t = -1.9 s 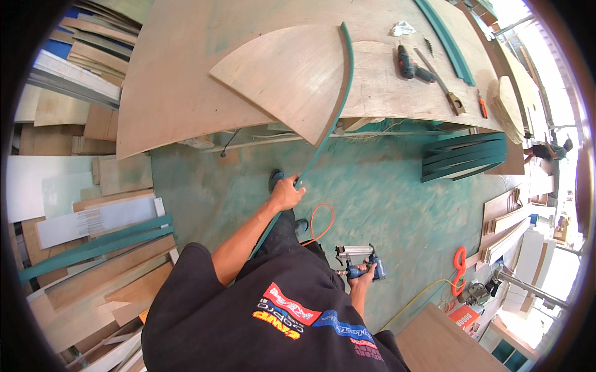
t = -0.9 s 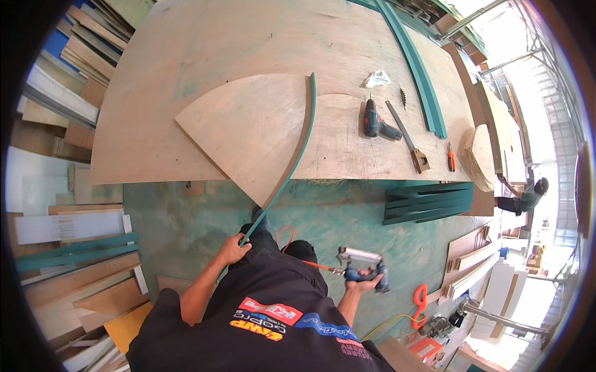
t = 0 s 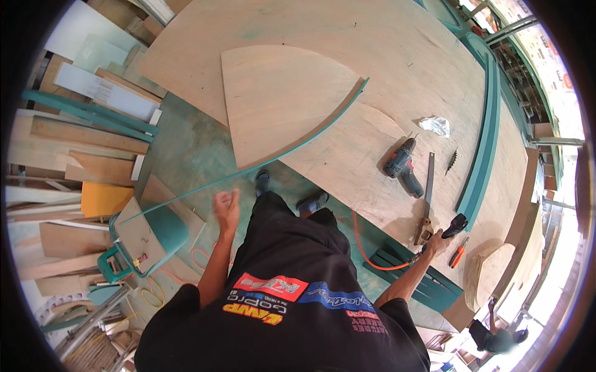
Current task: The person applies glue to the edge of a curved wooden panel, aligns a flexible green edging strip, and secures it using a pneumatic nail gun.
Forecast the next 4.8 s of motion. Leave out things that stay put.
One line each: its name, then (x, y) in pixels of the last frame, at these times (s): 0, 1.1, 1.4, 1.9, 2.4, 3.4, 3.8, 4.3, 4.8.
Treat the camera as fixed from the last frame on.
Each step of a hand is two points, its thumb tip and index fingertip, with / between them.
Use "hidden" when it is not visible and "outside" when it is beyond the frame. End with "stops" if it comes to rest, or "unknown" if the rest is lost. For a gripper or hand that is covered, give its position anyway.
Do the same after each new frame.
curved plywood panel with green edging: (282, 100) (286, 98) (290, 96) (281, 97) (285, 106) (262, 126) (327, 130) (379, 197) (381, 196)
left hand: (239, 188)/(229, 186) (243, 157)/(247, 159) (248, 156)/(251, 157) (243, 161)/(250, 163) (240, 175)/(241, 173) (199, 172)/(209, 172) (197, 150)/(221, 133) (193, 125)/(232, 106) (200, 119)/(247, 106)
right hand: (442, 230)/(453, 235) (438, 228)/(452, 228) (443, 229)/(458, 230) (343, 336)/(335, 337) (211, 352)/(160, 366) (333, 113)/(343, 129) (414, 179)/(400, 174) (407, 233)/(408, 219) (418, 245)/(412, 226)

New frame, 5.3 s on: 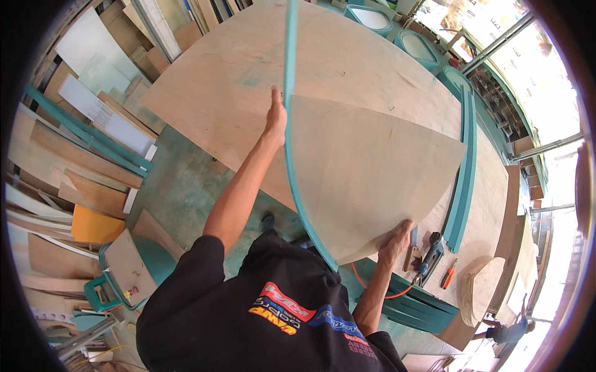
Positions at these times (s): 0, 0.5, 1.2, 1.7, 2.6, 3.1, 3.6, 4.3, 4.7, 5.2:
curved plywood panel with green edging: (363, 172) (349, 173) (312, 170) (299, 153) (304, 151) (308, 147) stops
left hand: (276, 86)/(291, 100) (299, 168)/(291, 168) (270, 134)/(270, 129) (262, 117)/(261, 112) (267, 111)/(267, 107) (275, 110)/(275, 103) (271, 114)/(267, 104) (244, 164)/(241, 156) (239, 169)/(230, 160) (227, 167)/(225, 160)
right hand: (413, 222)/(402, 214) (385, 210)/(373, 210) (311, 215)/(304, 214) (296, 192)/(283, 204) (349, 203)/(371, 202) (350, 196)/(367, 193) (347, 196)/(361, 197) (329, 192)/(344, 192) (327, 191)/(336, 193) (340, 218)/(338, 216)

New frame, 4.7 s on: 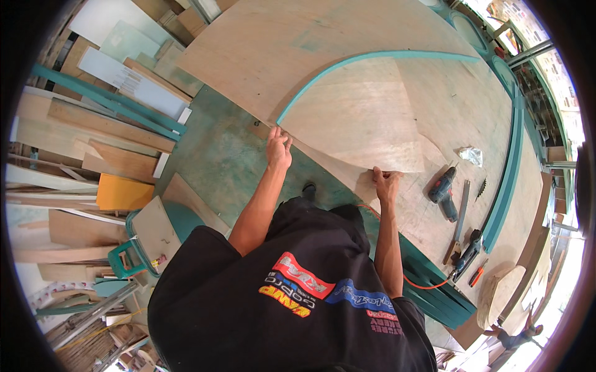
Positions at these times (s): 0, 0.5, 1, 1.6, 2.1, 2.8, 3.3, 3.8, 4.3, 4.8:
long green edging strip: (509, 169) (509, 169) (509, 169) (506, 169) (513, 171) (454, 173) (357, 179) (306, 206) (336, 204) (304, 181)
left hand: (284, 136)/(274, 126) (271, 132)/(267, 125) (295, 161)/(292, 155) (303, 225)/(301, 223) (322, 228)/(318, 225) (379, 151)/(370, 140) (330, 118)/(326, 120) (206, 177)/(208, 176) (247, 193)/(245, 193) (196, 167)/(198, 169)
right hand: (376, 167)/(384, 171) (388, 199)/(385, 196) (453, 236)/(450, 233) (475, 222)/(484, 227) (491, 222)/(491, 225) (401, 303)/(401, 289) (425, 303)/(428, 291) (454, 223)/(452, 213) (459, 208)/(454, 202) (412, 190)/(422, 188)

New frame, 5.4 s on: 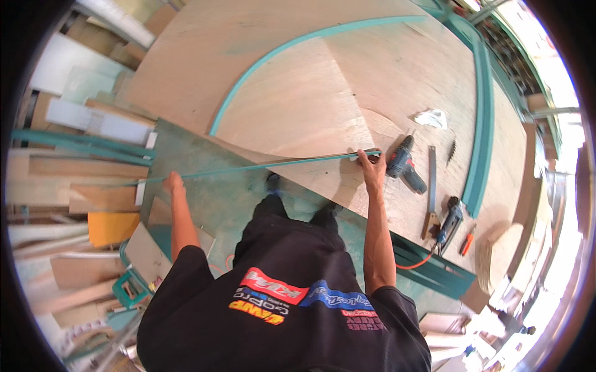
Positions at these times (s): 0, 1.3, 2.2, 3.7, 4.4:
long green edging strip: (256, 166) (251, 165) (240, 149) (262, 170) (272, 171)
left hand: (172, 171)/(174, 175) (176, 160)/(174, 163) (187, 120)/(185, 126) (198, 166)/(193, 178) (348, 154)/(353, 145)

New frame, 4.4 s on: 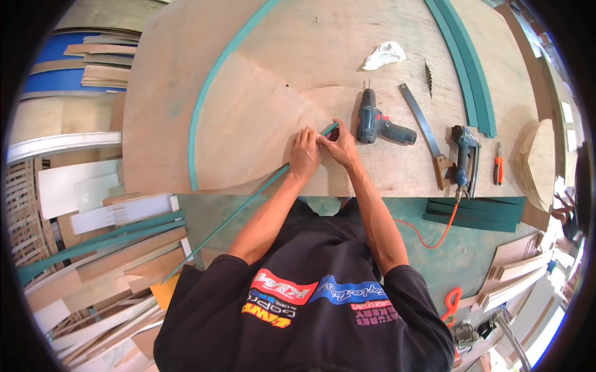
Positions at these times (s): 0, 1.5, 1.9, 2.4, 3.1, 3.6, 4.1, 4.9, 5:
long green edging strip: (253, 196) (243, 208) (240, 210) (255, 194) (278, 193) (273, 193) (256, 196) (255, 192) (257, 203)
left hand: (316, 142)/(315, 131) (323, 140)/(323, 132) (243, 178)/(232, 178) (191, 213)/(197, 216) (235, 199)/(236, 200) (243, 192)/(242, 194) (219, 199)/(217, 197) (208, 191)/(208, 189) (209, 205)/(209, 205)
right hand: (317, 137)/(334, 121) (329, 124)/(338, 116) (333, 130)/(344, 127) (352, 144)/(361, 143) (427, 145)/(428, 143) (442, 163)/(447, 171) (430, 151)/(435, 150) (429, 177)/(431, 177) (423, 175)/(424, 171)

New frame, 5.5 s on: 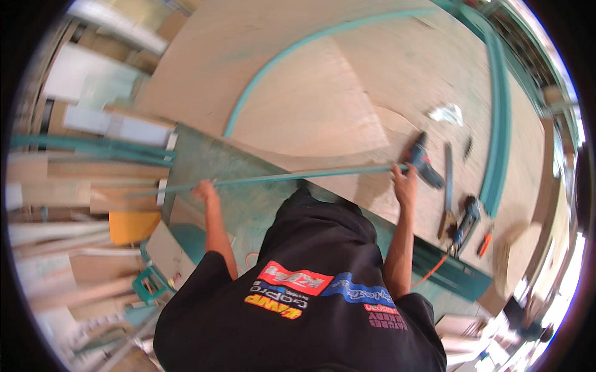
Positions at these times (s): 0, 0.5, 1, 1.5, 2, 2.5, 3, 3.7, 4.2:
long green edging strip: (261, 179) (272, 182) (286, 182) (286, 198) (282, 174) (282, 176) (293, 202) (297, 184) (292, 164)
hand saw with wooden handle: (448, 192) (448, 192) (448, 192) (449, 192) (455, 192) (497, 240) (499, 234) stops
cordless drill: (420, 161) (420, 161) (420, 161) (420, 161) (420, 161) (420, 161) (420, 161) (415, 160) (466, 181)
left hand: (202, 181)/(197, 182) (223, 168)/(214, 168) (227, 167)/(222, 169) (206, 177)/(209, 180) (208, 184)/(210, 186) (210, 192)/(211, 193) (213, 198)/(215, 197) (224, 195)/(229, 194) (226, 193)/(229, 196)
right hand: (394, 166)/(406, 165) (416, 201)/(417, 205) (420, 182)/(436, 167) (443, 212)/(441, 218) (431, 220)/(435, 219) (484, 244)/(486, 241) (485, 247)/(487, 248) (419, 184)/(435, 169) (455, 194)/(467, 188)

